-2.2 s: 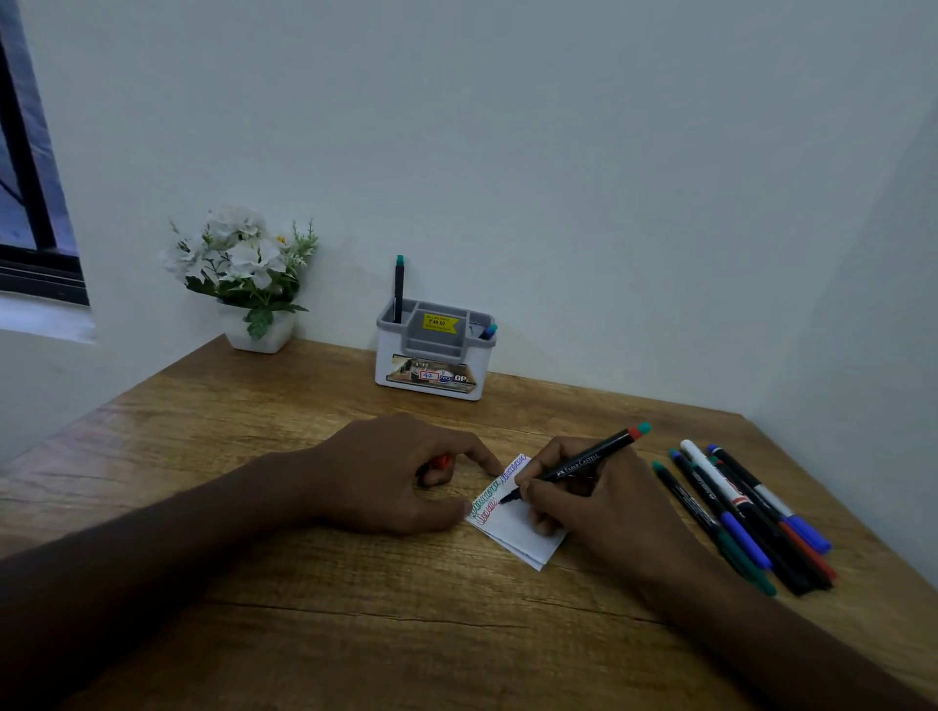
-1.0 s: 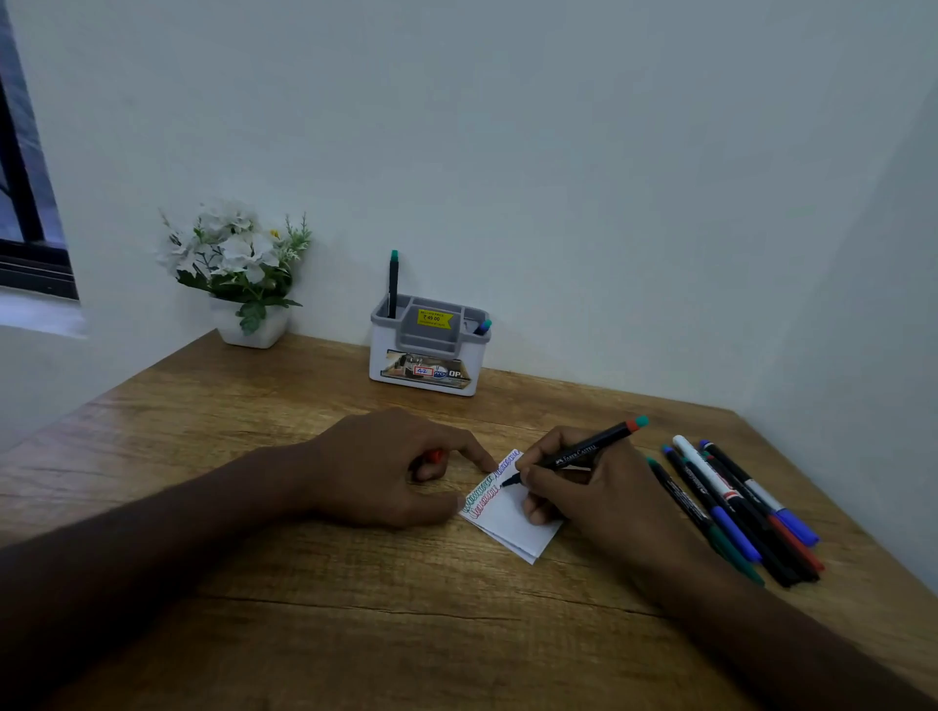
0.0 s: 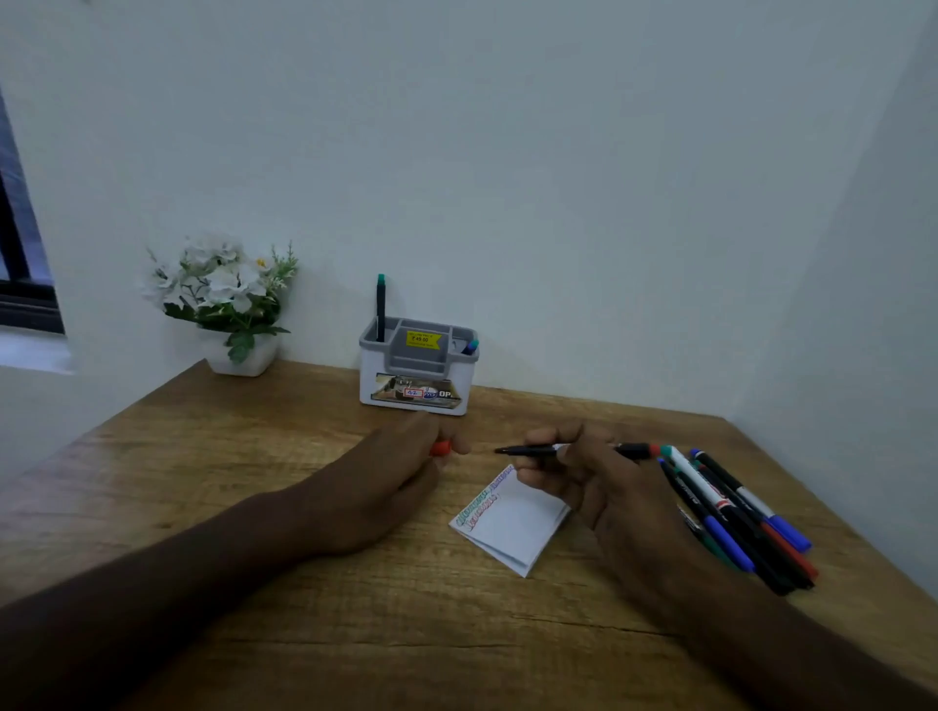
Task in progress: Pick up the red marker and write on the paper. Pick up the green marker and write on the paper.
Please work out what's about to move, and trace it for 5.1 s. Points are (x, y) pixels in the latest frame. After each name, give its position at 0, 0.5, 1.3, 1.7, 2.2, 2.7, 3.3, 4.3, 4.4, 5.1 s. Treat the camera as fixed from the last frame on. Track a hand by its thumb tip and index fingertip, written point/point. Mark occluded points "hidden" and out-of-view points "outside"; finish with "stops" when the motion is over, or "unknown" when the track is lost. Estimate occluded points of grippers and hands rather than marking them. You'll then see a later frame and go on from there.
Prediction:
black marker with red trim: (582, 450) (565, 449) (532, 449) (373, 266) (381, 306) (379, 325) stops
black marker with green trim: (701, 532) (701, 532) (701, 532) (701, 532) (701, 532) (660, 517) (613, 500) (546, 436) (547, 435) (589, 421)
red marker cap: (440, 447) (458, 454) (479, 463) (392, 315) hidden hidden hidden hidden hidden hidden
green marker cap: (718, 551) (718, 551) (718, 551) (718, 551) (718, 551) (686, 545) (648, 538) hidden hidden hidden
left hand: (442, 462)/(460, 461) (462, 464)/(474, 468) (495, 472)/(516, 433) (389, 282)/(378, 268) (389, 302)/(368, 293) (529, 491)/(519, 466) (515, 516)/(520, 478) (509, 452)/(546, 427) (512, 449)/(545, 437) (506, 519)/(504, 459)
right hand: (558, 450)/(534, 445) (544, 445)/(531, 442) (498, 457)/(505, 438) (512, 467)/(516, 461) (515, 473)/(516, 482) (617, 465)/(604, 469) (608, 481)/(627, 479) (532, 444)/(516, 443) (530, 443)/(515, 434) (578, 411)/(562, 423)

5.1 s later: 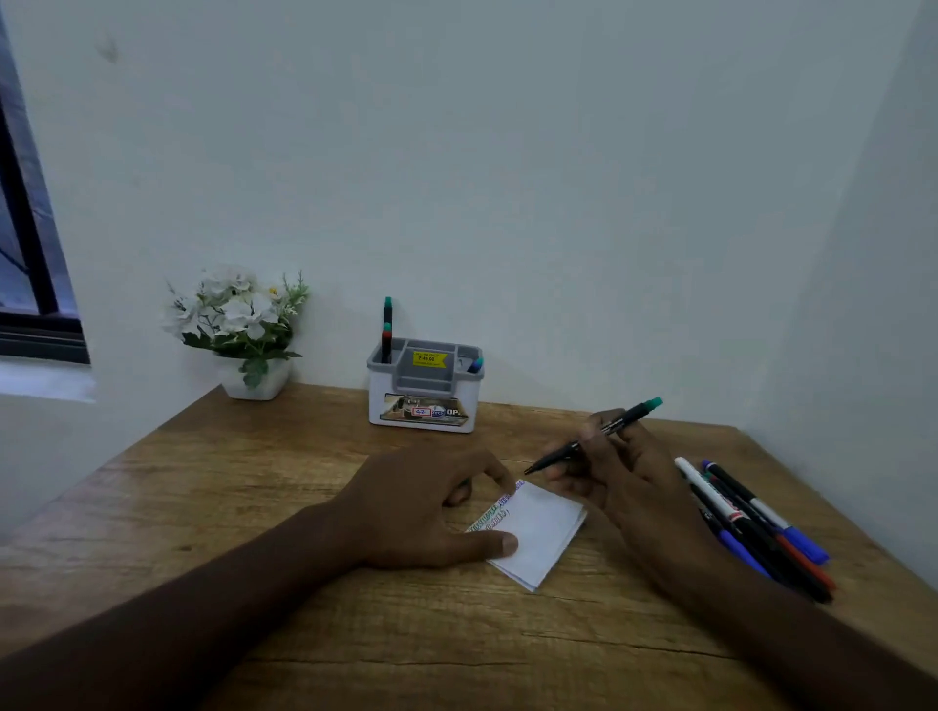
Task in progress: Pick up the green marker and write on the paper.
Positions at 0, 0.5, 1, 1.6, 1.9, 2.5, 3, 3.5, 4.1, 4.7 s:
black marker with green trim: (594, 435) (574, 460) (572, 463) (574, 462) (577, 460) (581, 457) (584, 455) (589, 453) (590, 453) (574, 463)
right hand: (583, 426)/(568, 438) (541, 485)/(535, 478) (539, 479)/(531, 484) (540, 477)/(535, 483) (543, 477)/(538, 479) (549, 474)/(544, 472) (552, 472)/(549, 470) (557, 468)/(553, 468) (556, 468)/(551, 466) (536, 476)/(534, 478)

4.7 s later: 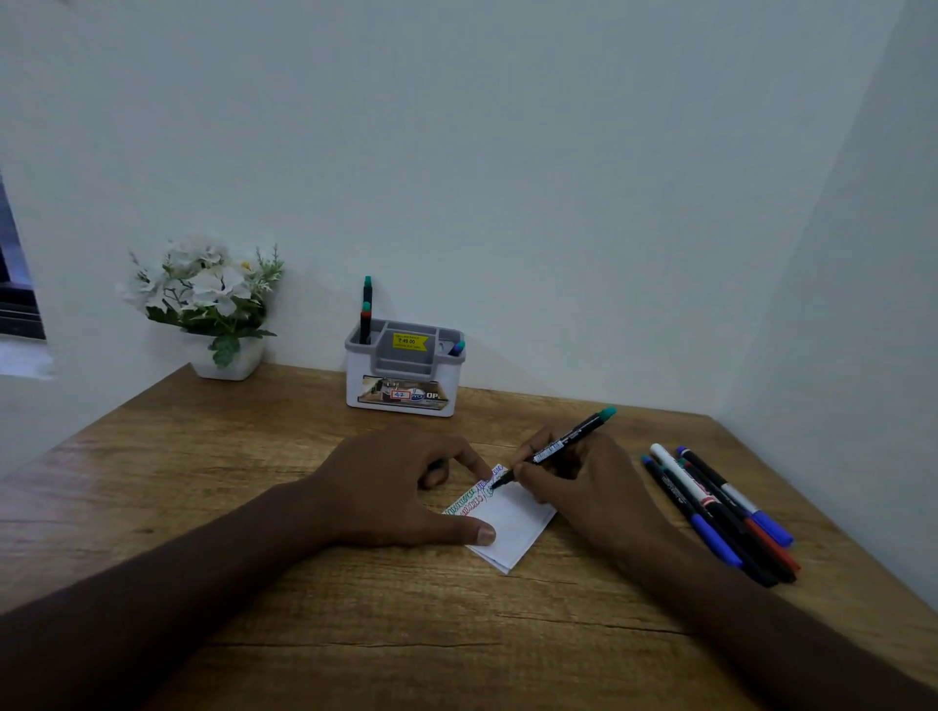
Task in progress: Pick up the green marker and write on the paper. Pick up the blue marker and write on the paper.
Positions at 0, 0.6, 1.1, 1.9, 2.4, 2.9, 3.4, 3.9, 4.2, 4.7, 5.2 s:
black marker with green trim: (554, 447) (564, 440) (595, 425) (534, 450) (539, 444) (439, 268) (449, 314) (459, 342) stops
black marker with blue trim: (690, 510) (690, 510) (690, 510) (690, 510) (690, 510) (690, 510) (690, 510) (692, 512) (692, 513) (653, 508) (641, 491)
green marker cap: (435, 465) (436, 465) (452, 426) (479, 453) (488, 455) (450, 312) hidden hidden hidden hidden hidden
blue marker cap: (715, 540) (715, 540) (715, 540) (715, 540) (715, 540) (715, 540) (715, 540) (718, 545) (720, 549) (696, 552) (620, 492)
left hand: (496, 526)/(490, 465) (495, 526)/(489, 466) (442, 443)/(467, 434) (470, 457)/(497, 434) (493, 460)/(507, 443) (446, 287)/(443, 276) (465, 317)/(443, 321) (489, 483)/(481, 472) (489, 499)/(484, 479) stops
right hand: (515, 460)/(514, 462) (532, 454)/(528, 457) (567, 424)/(551, 420) (516, 459)/(525, 447) (509, 453)/(522, 451) (528, 436)/(531, 429) (524, 452)/(527, 455) (603, 451)/(587, 451) (673, 462)/(680, 477) (628, 482)/(642, 477) (621, 485)/(627, 469)

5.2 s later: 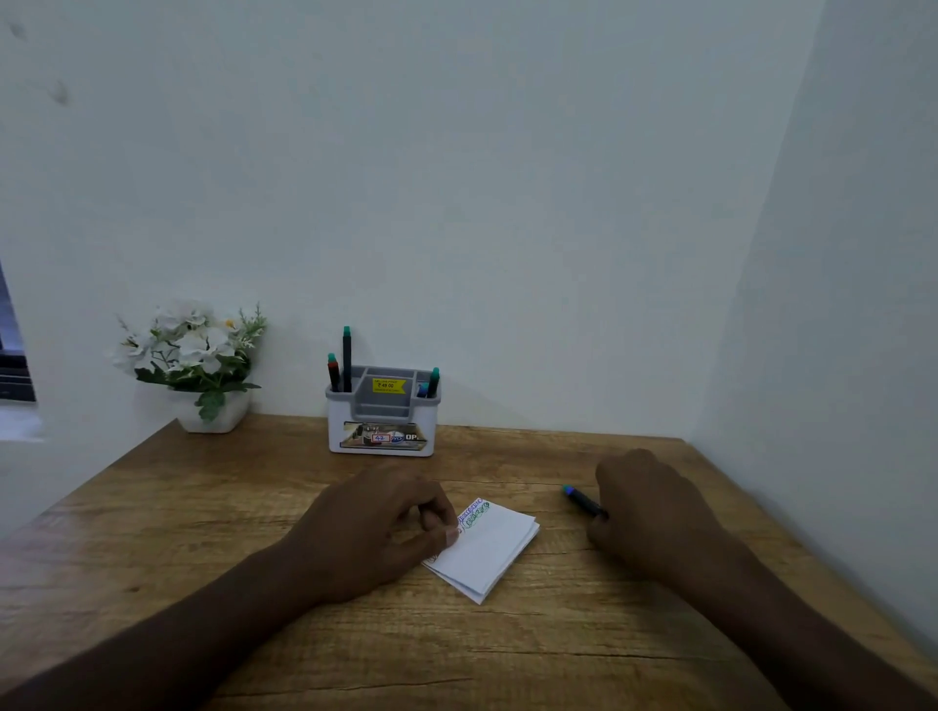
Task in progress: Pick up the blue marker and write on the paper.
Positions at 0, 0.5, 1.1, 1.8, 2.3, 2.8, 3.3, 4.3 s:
black marker with blue trim: (610, 519) (550, 437) (493, 473) (568, 434) (519, 497) (505, 510) (507, 511) (515, 502)
blue marker cap: (585, 522) (506, 466) (452, 479) (390, 495) (392, 513) stops
left hand: (457, 532)/(456, 517) (455, 503)/(461, 483) (464, 494)/(495, 485) (430, 491)/(448, 468) (437, 526)/(460, 507) (442, 533)/(458, 509) stops
right hand: (589, 514)/(594, 498) (542, 442)/(533, 425) (481, 481)/(472, 468) (562, 423)/(550, 433) (475, 529)/(469, 522) (466, 538)/(461, 540) (464, 535)/(463, 535) (473, 528)/(470, 529)

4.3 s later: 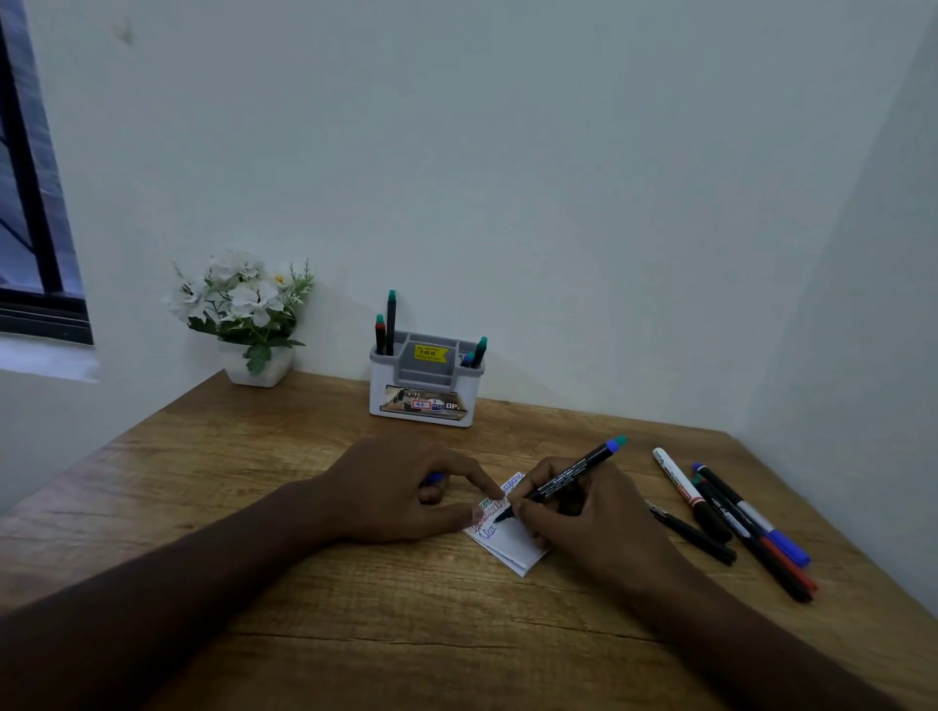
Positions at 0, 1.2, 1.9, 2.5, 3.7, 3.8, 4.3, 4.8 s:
black marker with blue trim: (561, 479) (569, 474) (573, 471) (576, 470) (573, 452) (569, 453) (550, 461) (485, 395)
blue marker cap: (434, 478) (434, 477) (434, 478) (435, 478) (471, 458) (471, 459) (502, 476) (489, 441)
left hand: (483, 506)/(502, 480) (484, 505)/(503, 480) (484, 507)/(503, 481) (487, 507)/(504, 480) (479, 465)/(506, 414) (479, 467)/(508, 416) (509, 481)/(534, 460) (512, 428)/(512, 400)
right hand: (517, 501)/(514, 501) (530, 496)/(526, 496) (532, 491)/(530, 493) (533, 487)/(535, 485) (558, 455)/(556, 447) (553, 456)/(552, 448) (521, 465)/(528, 460) (529, 456)/(557, 414)

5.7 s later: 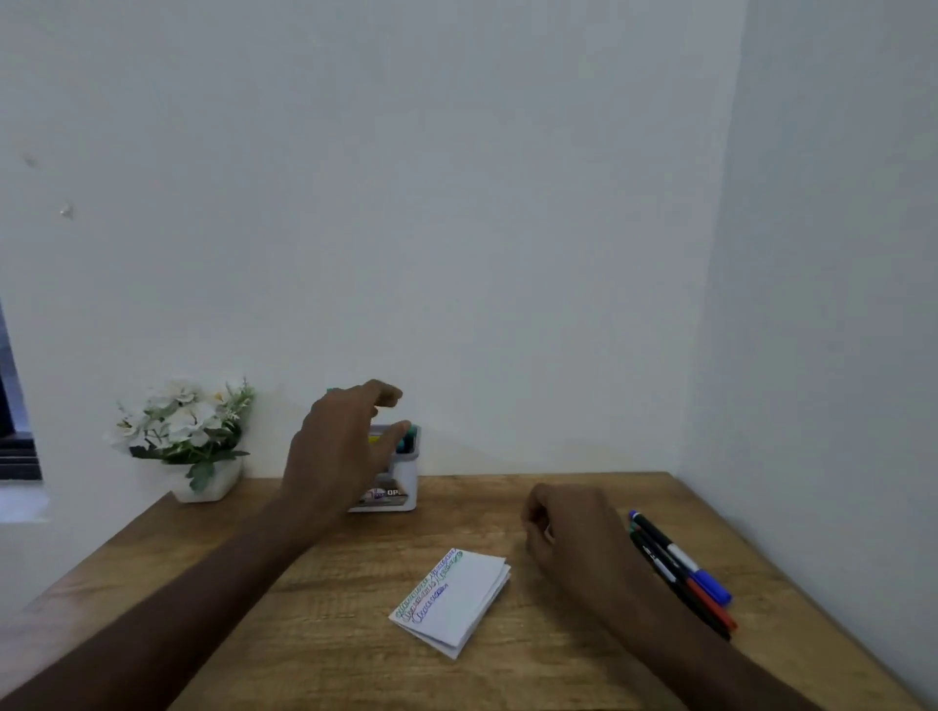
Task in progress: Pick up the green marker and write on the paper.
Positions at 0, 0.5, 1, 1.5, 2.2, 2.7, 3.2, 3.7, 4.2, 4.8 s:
black marker with blue trim: (404, 412) (400, 445) stops
black marker with teal end: (591, 578) (569, 562) (450, 526) (451, 520) (498, 528) (500, 543) (499, 547) (503, 543) (506, 539) (513, 534)
left hand: (406, 427)/(398, 399) (448, 605)/(449, 566) (439, 540)/(465, 549) (436, 533)/(452, 551) (433, 622)/(441, 560) (434, 620)/(441, 559) (434, 619)/(442, 558) (434, 620)/(440, 560) stops
right hand: (535, 521)/(527, 527) (584, 554)/(582, 554) (450, 540)/(447, 531) (450, 530)/(446, 533) (480, 549)/(470, 552) (474, 564)/(471, 567) (468, 564)/(469, 572) (475, 562)/(473, 570) (478, 555)/(477, 562) (485, 548)/(484, 553)

